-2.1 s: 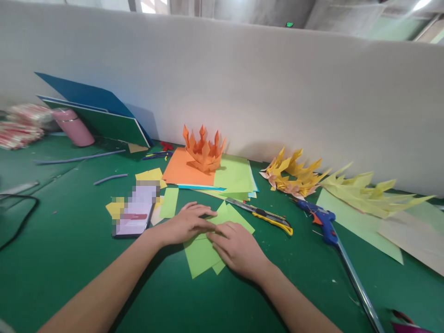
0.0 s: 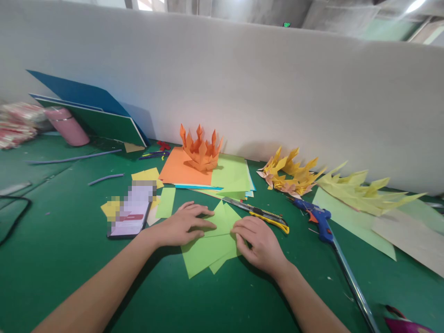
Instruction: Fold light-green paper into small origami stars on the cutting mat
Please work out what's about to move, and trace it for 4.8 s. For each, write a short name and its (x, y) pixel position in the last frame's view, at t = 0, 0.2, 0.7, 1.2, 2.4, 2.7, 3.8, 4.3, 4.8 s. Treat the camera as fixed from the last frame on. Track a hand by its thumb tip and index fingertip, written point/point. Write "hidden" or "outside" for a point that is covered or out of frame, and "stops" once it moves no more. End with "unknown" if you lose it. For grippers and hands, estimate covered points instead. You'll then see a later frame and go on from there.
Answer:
yellow and black utility knife: (260, 214) (260, 214) (260, 214) (260, 214) (254, 211) (254, 215) (259, 227) (255, 233) (253, 233)
right hand: (238, 234)/(229, 235) (231, 238)/(219, 233) (229, 241)/(218, 236) (203, 248)/(199, 241) (257, 216)/(250, 203) (263, 221)/(249, 208) (249, 228)/(236, 225) (252, 235)/(238, 231) (249, 236)/(234, 232)

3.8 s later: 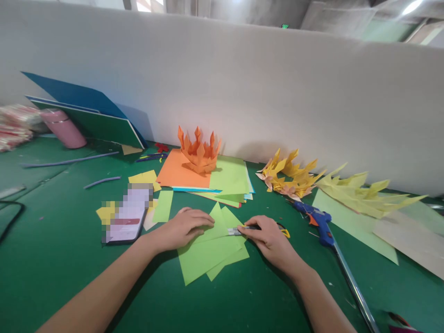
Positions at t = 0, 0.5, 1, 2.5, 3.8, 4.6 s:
yellow and black utility knife: (258, 231) (255, 237) (252, 237) (230, 240) (243, 224) (270, 228)
left hand: (204, 228)/(217, 229) (203, 230)/(215, 228) (203, 229)/(213, 230) (203, 224)/(215, 230) (206, 228)/(214, 231) (206, 241)/(219, 220)
right hand: (249, 232)/(235, 229) (252, 240)/(237, 235) (248, 240)/(233, 236) (228, 242)/(217, 238) (250, 232)/(236, 220) (234, 229)/(214, 214)

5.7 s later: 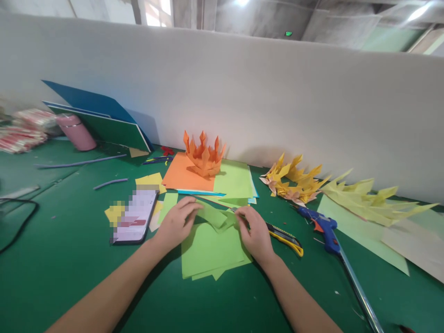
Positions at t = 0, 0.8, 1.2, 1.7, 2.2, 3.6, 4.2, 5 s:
light-green folded paper triangle: (220, 218) (225, 212) (236, 196) stops
light-green paper strip: (199, 207) (170, 197) (167, 200) (168, 207) stops
left hand: (194, 210)/(203, 211) (180, 210)/(183, 209) (192, 212)/(194, 210) (206, 223)/(207, 229) (205, 209)/(205, 216) (200, 219)/(202, 225) (201, 225)/(202, 228) (210, 228)/(208, 232)
right hand: (240, 217)/(233, 217) (244, 215)/(234, 215) (249, 208)/(245, 199) (228, 224)/(222, 217) (222, 230)/(221, 219) (229, 224)/(224, 219) (221, 232)/(225, 222) (226, 225)/(226, 214)

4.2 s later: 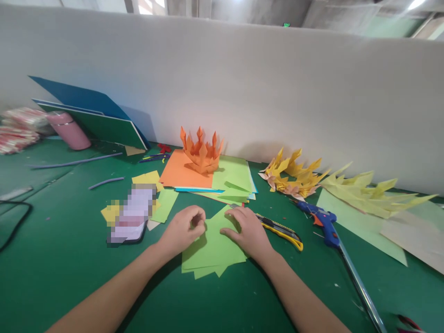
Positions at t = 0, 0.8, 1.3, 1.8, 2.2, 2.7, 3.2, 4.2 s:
light-green paper sheet: (212, 244) (214, 249) (219, 230) (216, 227) (216, 221) (215, 228) (214, 225) (218, 232)
left hand: (199, 223)/(201, 226) (209, 225)/(207, 230) (203, 215)/(202, 215) (202, 212)/(198, 214) (204, 208)/(202, 204) (208, 212)/(203, 227) (211, 213)/(208, 214) (213, 226)/(206, 227)
right hand: (220, 229)/(224, 219) (225, 222)/(225, 211) (237, 210)/(238, 213) (233, 214)/(234, 217) (244, 206)/(237, 201) (226, 226)/(210, 214) (235, 221)/(232, 208) (215, 231)/(216, 225)

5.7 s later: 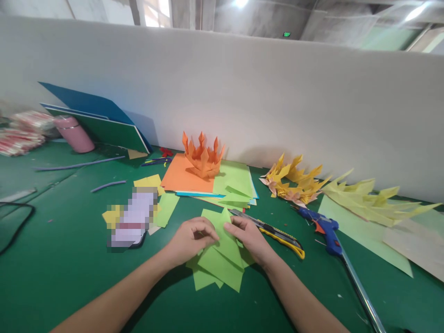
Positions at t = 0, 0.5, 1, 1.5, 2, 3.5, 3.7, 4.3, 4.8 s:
left hand: (216, 239)/(218, 243) (217, 239)/(217, 238) (216, 239)/(207, 232) (215, 241)/(222, 241) (209, 243)/(227, 234) (204, 237)/(214, 238) stops
right hand: (221, 226)/(225, 233) (221, 225)/(224, 229) (222, 224)/(225, 227) (224, 221)/(231, 227) (223, 224)/(226, 223) (219, 231)/(209, 221) (217, 233)/(208, 217) (216, 234)/(206, 212) (231, 243)/(225, 242)

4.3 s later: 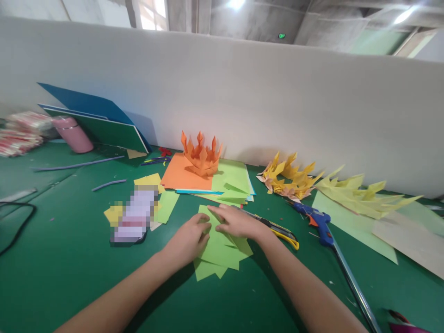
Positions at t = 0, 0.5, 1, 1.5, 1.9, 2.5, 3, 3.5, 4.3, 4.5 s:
light-green paper sheet: (221, 243) (220, 243) (223, 241) (230, 251) (231, 255) (230, 259) (227, 241) (210, 217) (211, 237) (209, 237)
left hand: (205, 233)/(212, 231) (205, 234)/(212, 234) (207, 232)/(216, 227) (217, 243)/(223, 238) (217, 246)/(230, 241) (215, 249)/(235, 233) (214, 235)/(218, 204) (199, 208)/(191, 184) (205, 204)/(212, 213) (210, 215)/(206, 207)
right hand: (215, 229)/(205, 208) (230, 238)/(224, 237) (236, 226)/(233, 230) (224, 212)/(228, 213) (225, 214)/(226, 214) (229, 212)/(230, 216) (225, 214)/(224, 214) (230, 211)/(233, 219) (225, 237)/(210, 234) (229, 244)/(207, 237)

